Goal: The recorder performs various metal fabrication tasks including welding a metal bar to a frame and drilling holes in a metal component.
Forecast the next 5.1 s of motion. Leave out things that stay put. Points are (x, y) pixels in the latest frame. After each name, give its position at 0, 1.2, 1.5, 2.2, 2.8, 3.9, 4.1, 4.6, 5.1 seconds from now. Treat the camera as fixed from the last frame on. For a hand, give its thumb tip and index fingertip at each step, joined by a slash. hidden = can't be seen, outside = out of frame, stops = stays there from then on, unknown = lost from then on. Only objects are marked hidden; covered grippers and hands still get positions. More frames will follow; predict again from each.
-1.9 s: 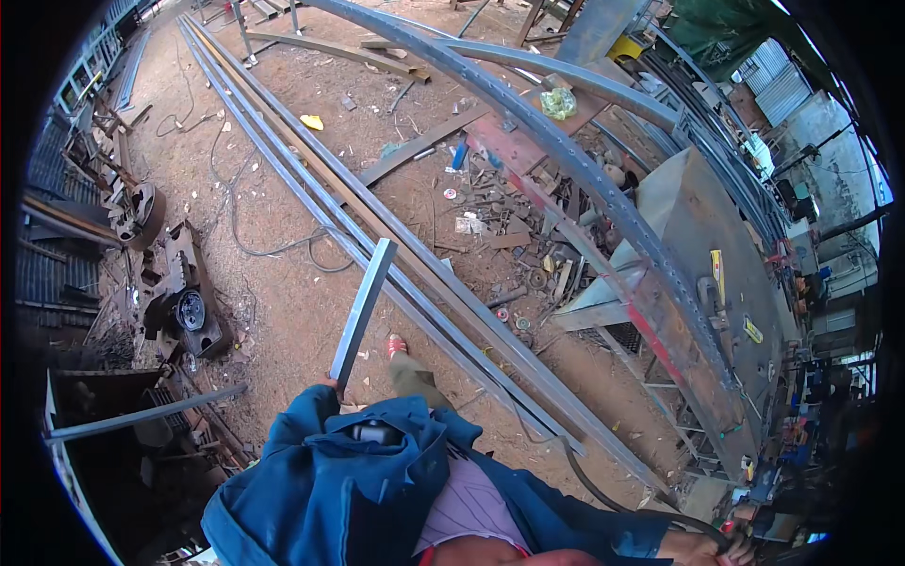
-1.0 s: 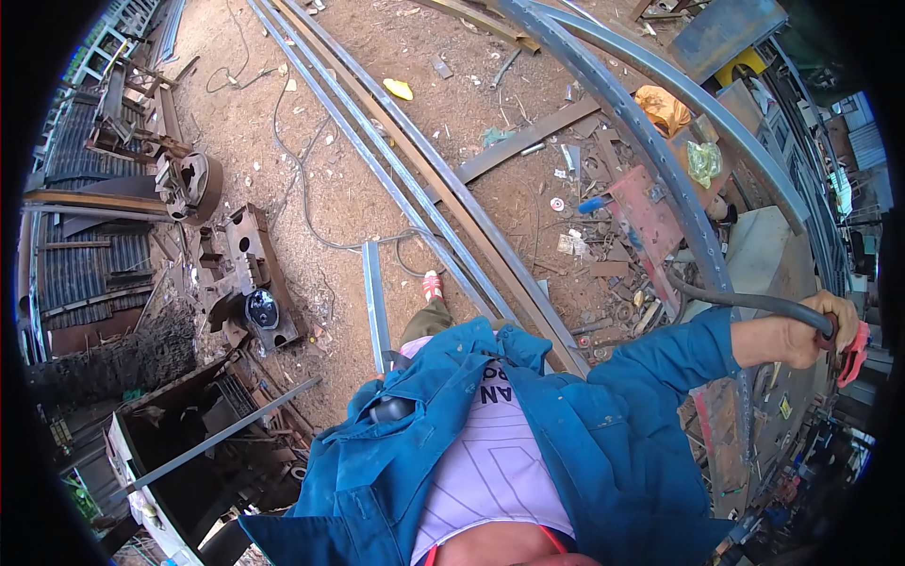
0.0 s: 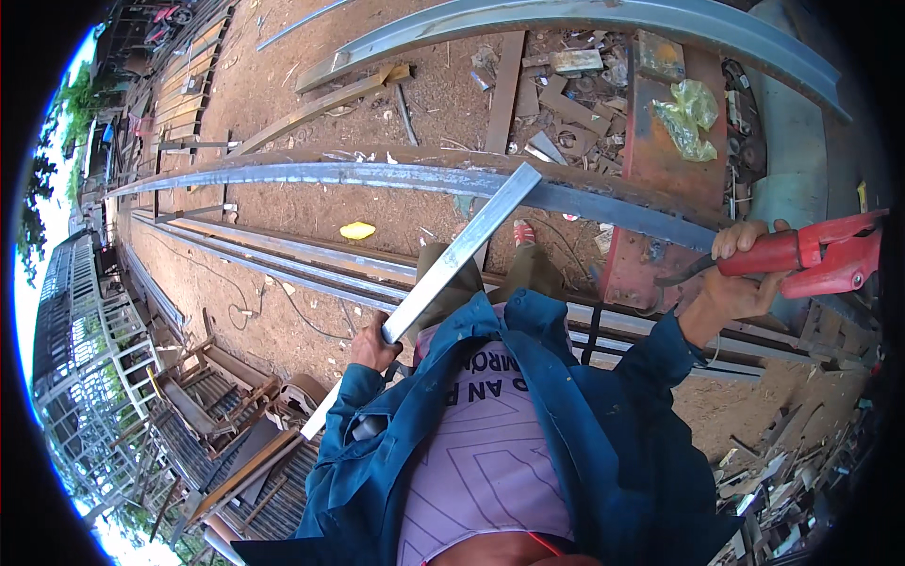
galvanized square steel tube: (417, 300) (415, 171) (420, 177) (426, 182) (436, 175) (433, 177) (429, 175) (423, 173) (447, 183)
red welding electrode holder with cable: (813, 255) (606, 334) (624, 317) (650, 283) (542, 136) (365, 102) (340, 81) (331, 115) (404, 120)
left hand: (398, 346)/(386, 321) (388, 173)/(402, 151) (382, 175)/(394, 155) (391, 186)/(405, 164) (522, 206)/(543, 189) (378, 175)/(387, 144) (351, 152)/(358, 122) (339, 175)/(342, 156) (404, 192)/(404, 175)
right hand: (792, 280)/(779, 217) (569, 344)/(563, 307) (583, 331)/(575, 292) (622, 308)/(606, 273) (551, 184)/(543, 170) (595, 212)/(600, 211) (598, 213)/(602, 214) (599, 213)/(605, 214) (569, 233)/(577, 234)

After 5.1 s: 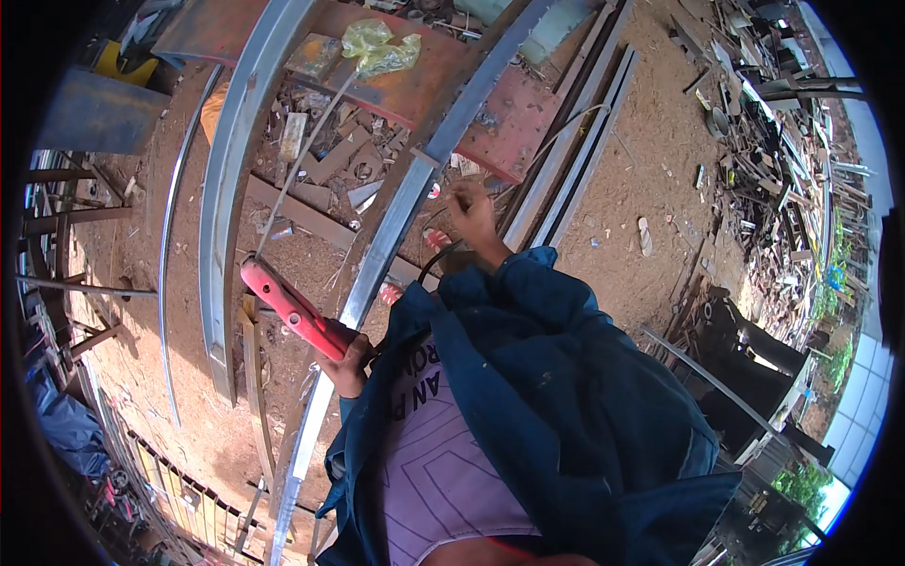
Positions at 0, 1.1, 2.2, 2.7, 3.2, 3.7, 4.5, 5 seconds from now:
galvanized square steel tube: (362, 294) (362, 294) (362, 294) (362, 294) (355, 301) (358, 305) (354, 316) (350, 322)
red welding electrode holder with cable: (294, 311) (212, 245) (278, 277) (279, 293) (327, 325) (370, 374) (398, 341) (394, 333)
left hand: (360, 335)/(345, 330) (292, 299)/(287, 249) (334, 312)/(328, 297) (336, 321)/(322, 307) (384, 349)/(367, 342) (415, 378)/(394, 377) (436, 364)/(412, 358) (433, 363)/(414, 358)
right hand: (448, 197)/(452, 190) (754, 417)/(745, 427) (500, 241)/(501, 234) (445, 161)/(449, 149) (430, 160)/(432, 154) stops

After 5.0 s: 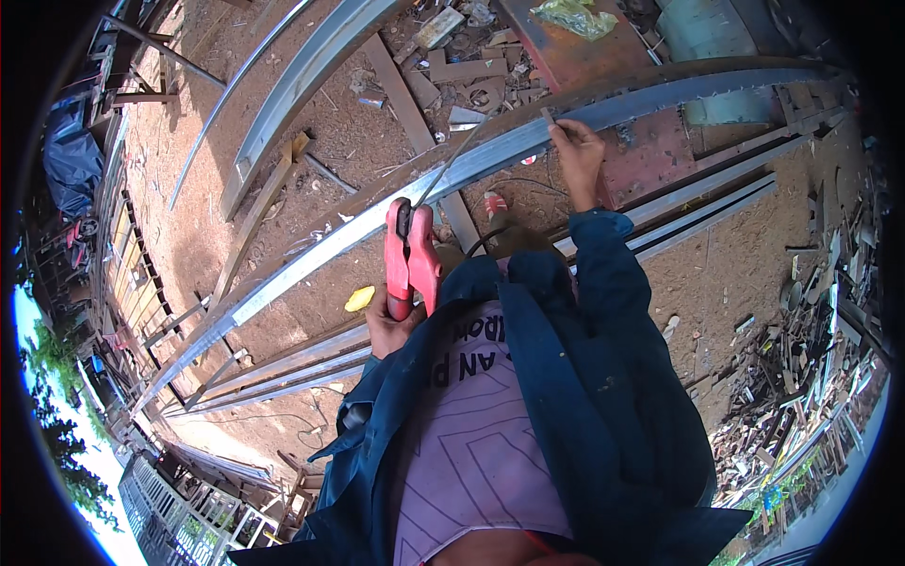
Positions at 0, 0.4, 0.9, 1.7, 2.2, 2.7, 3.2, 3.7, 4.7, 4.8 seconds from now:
red welding electrode holder with cable: (409, 255) (414, 255) (442, 220) (512, 191) (344, 217) (330, 259) (473, 252) (433, 196) (463, 246) (469, 256)
rusty hammer: hidden hidden hidden hidden hidden hidden hidden (594, 188) (599, 282) (619, 315)
left hand: (424, 306)/(410, 290) (429, 305)/(414, 289) (446, 284)/(430, 259) (479, 263)/(473, 232) (367, 266)/(355, 246) (357, 302)/(352, 284) (439, 278)/(442, 259) (421, 221)/(421, 209) (459, 260)/(441, 249) (459, 271)/(449, 257)
right hand: (553, 128)/(555, 122) (565, 132)/(566, 126) (545, 182)/(544, 174) (464, 290)/(488, 226) (501, 300)/(505, 291) (516, 293)/(514, 298) (500, 306)/(496, 305) (554, 212)/(554, 209) (568, 283)/(570, 279) (589, 313)/(595, 307)

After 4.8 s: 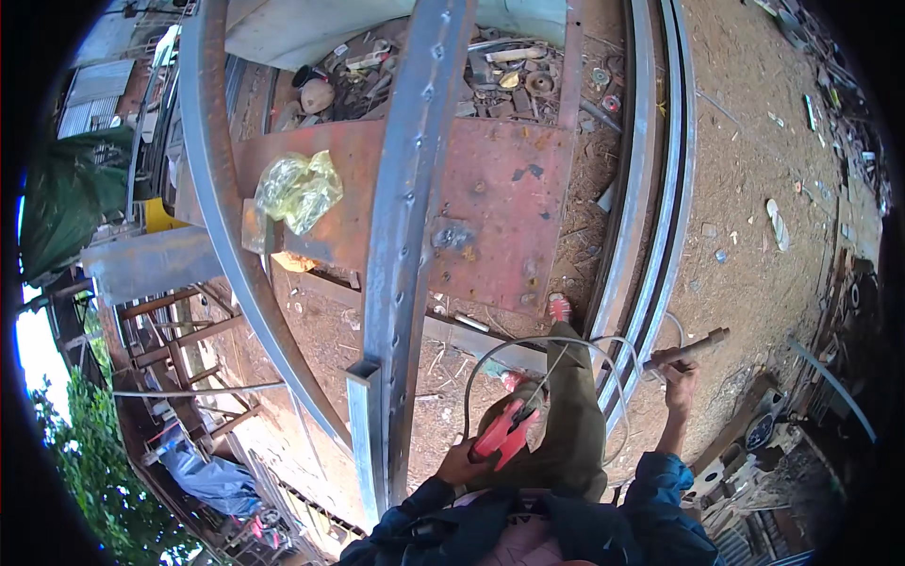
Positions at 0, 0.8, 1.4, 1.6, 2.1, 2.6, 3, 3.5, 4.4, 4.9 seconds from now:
red welding electrode holder with cable: (501, 433) (440, 518) (464, 516) (477, 512) (475, 511) (472, 510) (466, 510) (467, 505) (457, 507) (442, 505)
rusty hammer: (687, 351) (397, 393) (313, 385) (314, 374) (317, 373) (313, 384) (314, 384) (314, 383) (304, 380) (361, 321)
left hand: (495, 459)/(487, 445) (466, 543)/(450, 528) (490, 538)/(471, 523) (503, 538)/(484, 522) (498, 539)/(480, 520) (490, 539)/(473, 525) (489, 550)/(471, 534) (490, 547)/(472, 530) (486, 543)/(464, 525) (479, 542)/(457, 521)
right hand: (662, 368)/(664, 354) (382, 357)/(403, 361) (285, 360)/(336, 373) (288, 352)/(337, 362) (297, 352)/(342, 363) (304, 368)/(343, 375) unknown

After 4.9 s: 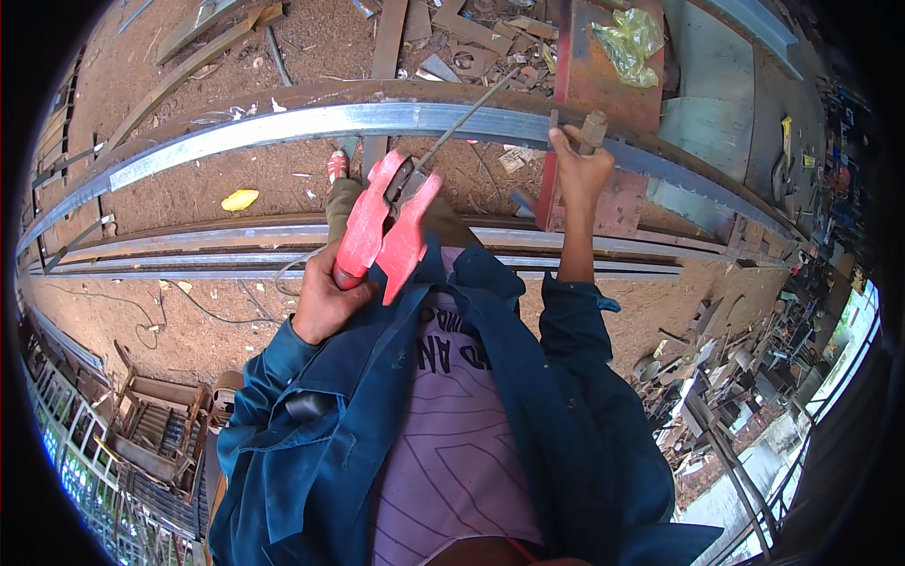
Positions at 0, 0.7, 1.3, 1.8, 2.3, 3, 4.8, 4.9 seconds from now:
red welding electrode holder with cable: (385, 224) (385, 219) (389, 218) (387, 217) (385, 218) (388, 244) (425, 251) (425, 251)
rusty hammer: (588, 136) (577, 137) (576, 134) (573, 133) (572, 131) (633, 162) (617, 147) (617, 147)
left hand: (372, 290)/(369, 249) (376, 283)/(372, 249) (379, 279)/(373, 247) (376, 281)/(370, 248) (374, 281)/(369, 248) (370, 298)/(368, 263) (386, 294)/(384, 268) (386, 294)/(384, 269)
right hand: (556, 132)/(563, 131) (549, 134)/(556, 135) (547, 134)/(555, 134) (547, 133)/(555, 134) (548, 129)/(557, 133) (653, 137)/(623, 162) (596, 113)/(591, 141) (596, 113)/(590, 141)

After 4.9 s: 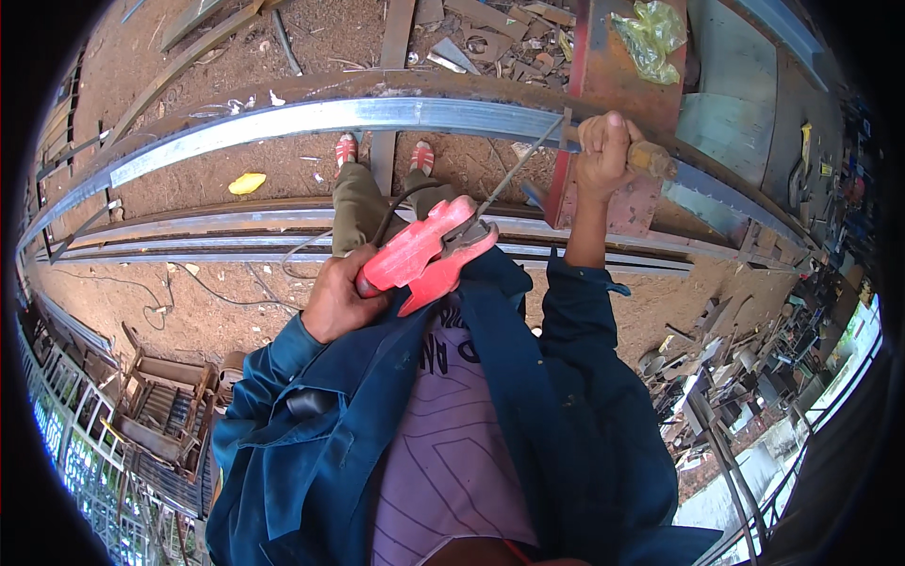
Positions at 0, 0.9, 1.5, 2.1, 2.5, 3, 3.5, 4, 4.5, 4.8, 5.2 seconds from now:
red welding electrode holder with cable: (427, 252) (441, 273) (443, 263) (447, 244) (444, 233) (385, 136) hidden (552, 15) outside (493, 25) (330, 117)
rusty hammer: (633, 153) (635, 158) (635, 157) (635, 158) (633, 155) (624, 152) (602, 140) (582, 126) (554, 98) (545, 85) (628, 165)
left hand: (386, 295)/(384, 269) (382, 319)/(380, 288) (372, 317)/(370, 285) (366, 308)/(371, 274) (361, 307)/(363, 274) (345, 258)/(314, 200) unknown
right hand: (614, 115)/(606, 144) (612, 118)/(604, 146) (605, 117)/(601, 145) (601, 121)/(596, 142) (602, 122)/(593, 136) (597, 119)/(590, 142) (582, 108)/(581, 130) (568, 102)/(578, 134) (543, 95)/(546, 100) (526, 85)/(531, 91) (612, 136)/(601, 147)

